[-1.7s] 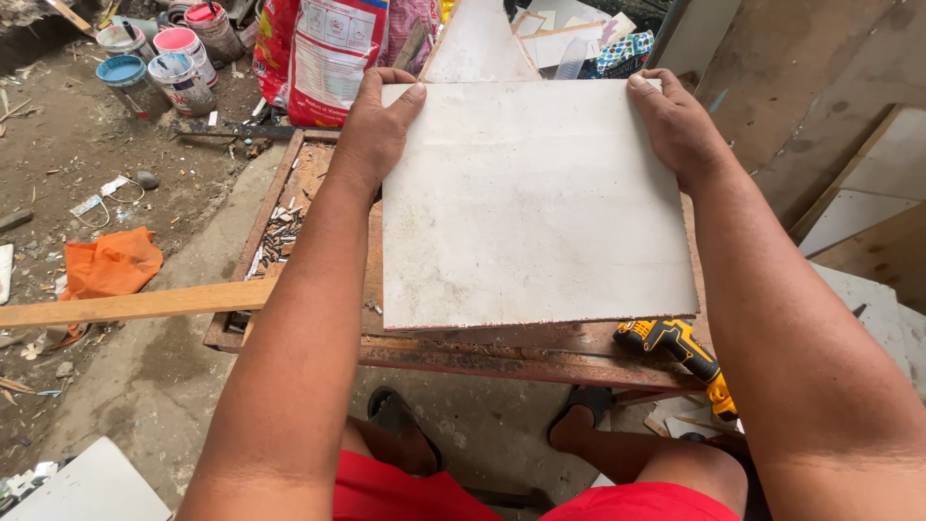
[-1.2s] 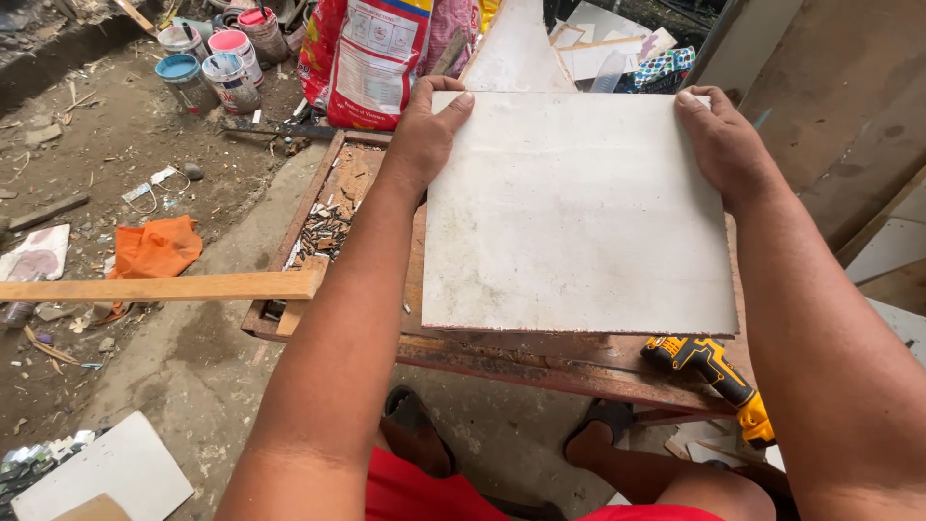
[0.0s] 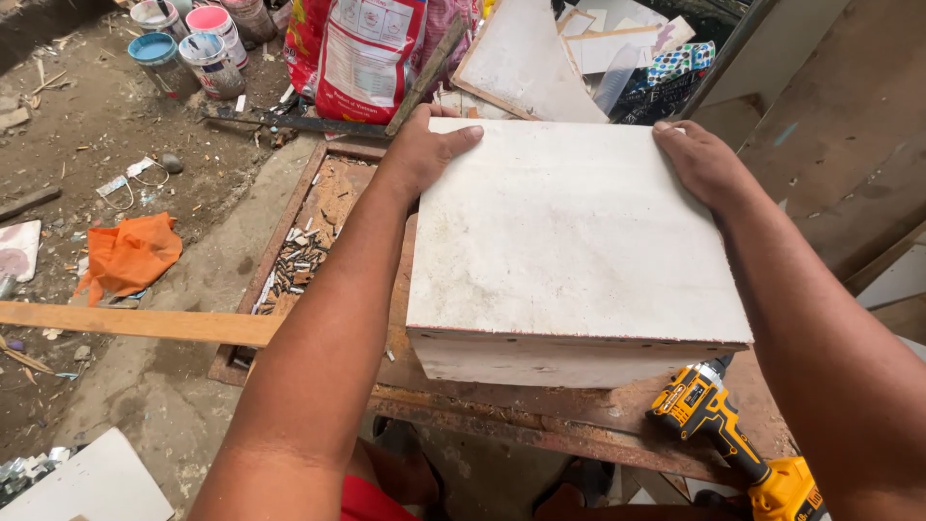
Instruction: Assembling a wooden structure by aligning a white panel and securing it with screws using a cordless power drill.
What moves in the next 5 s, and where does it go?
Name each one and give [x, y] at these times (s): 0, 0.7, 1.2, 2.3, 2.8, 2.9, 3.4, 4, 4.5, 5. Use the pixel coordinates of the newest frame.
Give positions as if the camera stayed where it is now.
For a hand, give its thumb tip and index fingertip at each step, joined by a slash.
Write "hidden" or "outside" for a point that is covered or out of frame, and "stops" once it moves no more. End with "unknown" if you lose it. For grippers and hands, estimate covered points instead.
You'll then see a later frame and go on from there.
yellow and black cordless drill: [719, 424] [719, 424] [719, 424] [719, 424] [719, 424] [719, 424] [706, 409] [718, 421] outside outside
small dark screw: hidden hidden hidden hidden [314, 381] [320, 384] [478, 460] [717, 290] hidden hidden
left hand: [481, 133]/[455, 120] [476, 133]/[430, 85] [324, 210]/[291, 171] [331, 355]/[330, 353] [309, 395]/[301, 392] [316, 396]/[309, 391] [479, 483]/[485, 444] [723, 303]/[756, 281] [721, 291]/[737, 289] [713, 291]/[736, 289]
right hand: [663, 123]/[663, 131] [541, 268]/[534, 222] [544, 268]/[534, 214] [553, 252]/[541, 207] [767, 458]/[766, 432] [733, 487]/[739, 463] [701, 449]/[727, 414] [725, 458]/[730, 396] outside outside

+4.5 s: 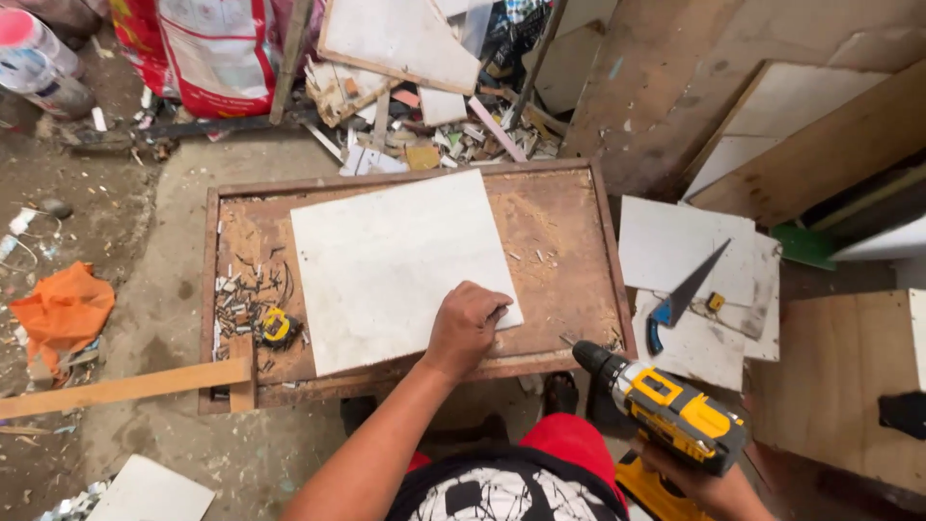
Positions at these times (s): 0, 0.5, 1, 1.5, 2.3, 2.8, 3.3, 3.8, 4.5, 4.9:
yellow and black cordless drill: [673, 427] [666, 415] [642, 380] [631, 363] [610, 320] [611, 299] [593, 313] [576, 307] stops
left hand: [502, 308]/[509, 306] [499, 308]/[509, 306] [501, 308]/[508, 308] [505, 315]/[513, 298] [505, 315]/[515, 292] [503, 317]/[514, 295] [503, 317]/[514, 296] [507, 333]/[513, 288] stops
right hand: [641, 446]/[649, 446] [633, 438]/[640, 437] [614, 407]/[619, 403] [606, 392]/[620, 408] [592, 366]/[610, 380] [597, 347]/[606, 350] [589, 351]/[608, 349] [592, 340]/[601, 331] [594, 331]/[600, 328] [591, 333]/[593, 330]

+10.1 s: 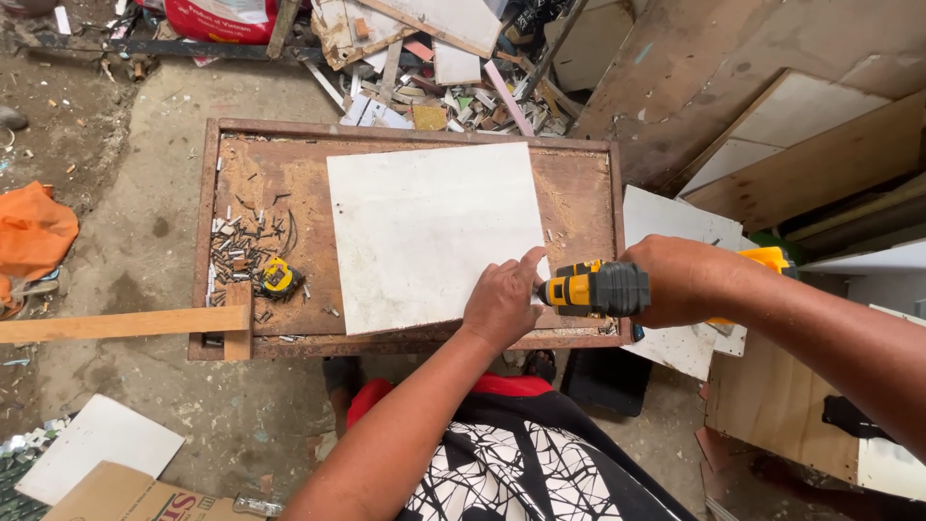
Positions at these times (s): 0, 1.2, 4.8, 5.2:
yellow and black cordless drill: [608, 288] [654, 307] hidden [634, 394]
left hand: [534, 308]/[542, 254] [521, 310]/[546, 252] [362, 156]/[339, 154] [363, 156]/[344, 156]
right hand: [649, 303]/[636, 309] [680, 313]/[673, 307] unknown

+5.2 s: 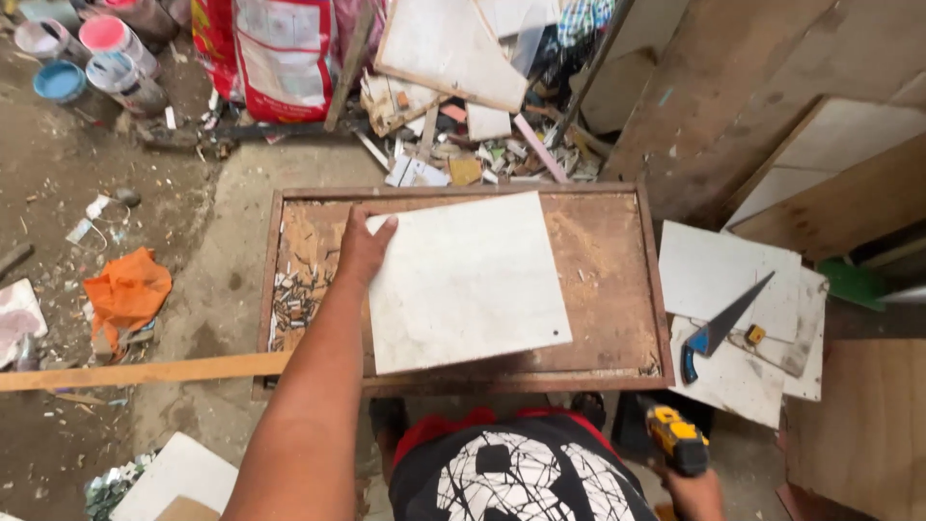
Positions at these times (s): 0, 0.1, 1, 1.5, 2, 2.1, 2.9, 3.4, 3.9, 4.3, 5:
yellow and black cordless drill: [677, 441] [678, 435] [576, 372] [466, 289] [463, 291] [464, 293] [487, 297] [483, 301] [473, 295] [489, 300] [453, 306]
left hand: [394, 218]/[378, 219] [392, 219]/[380, 219] [374, 217]/[376, 222] [376, 215]/[377, 216] [316, 228]/[326, 227] [279, 253]/[290, 255] [305, 310]/[307, 298] [313, 311]/[321, 303] [303, 307]/[303, 290] [333, 265]/[329, 252] [354, 242]/[351, 234]
right hand: [651, 461]/[667, 465] [651, 452]/[673, 449] [592, 395]/[582, 328] [483, 311]/[481, 258] [481, 322]/[479, 257] [480, 318]/[479, 255] [498, 325]/[495, 256] [491, 321]/[493, 256] [490, 314]/[488, 256] [472, 339]/[469, 286] [420, 337]/[434, 302]

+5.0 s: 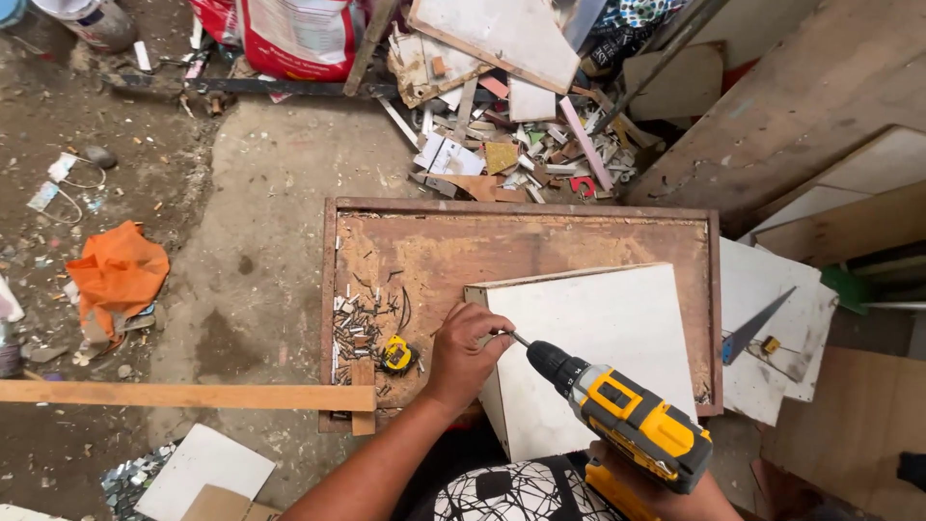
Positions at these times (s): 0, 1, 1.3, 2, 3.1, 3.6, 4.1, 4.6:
yellow and black cordless drill: [634, 423] [571, 410] [568, 411] [571, 387] [568, 294] [570, 288] [573, 289] [578, 290]
small dark screw: [501, 331] [495, 319] [497, 318] [495, 313] hidden hidden hidden [497, 296]
left hand: [511, 336]/[512, 330] [503, 314]/[507, 308] [504, 314]/[507, 310] [501, 310]/[506, 304] [522, 316]/[501, 283] [524, 316]/[503, 284] [506, 313]/[505, 283] [491, 285]/[510, 282]
right hand: [600, 455]/[604, 409] [555, 449]/[564, 362] [552, 466]/[567, 363] [579, 411]/[562, 350] [576, 325]/[585, 324] [580, 315]/[594, 316] [583, 319]/[598, 320] [588, 319]/[597, 317]

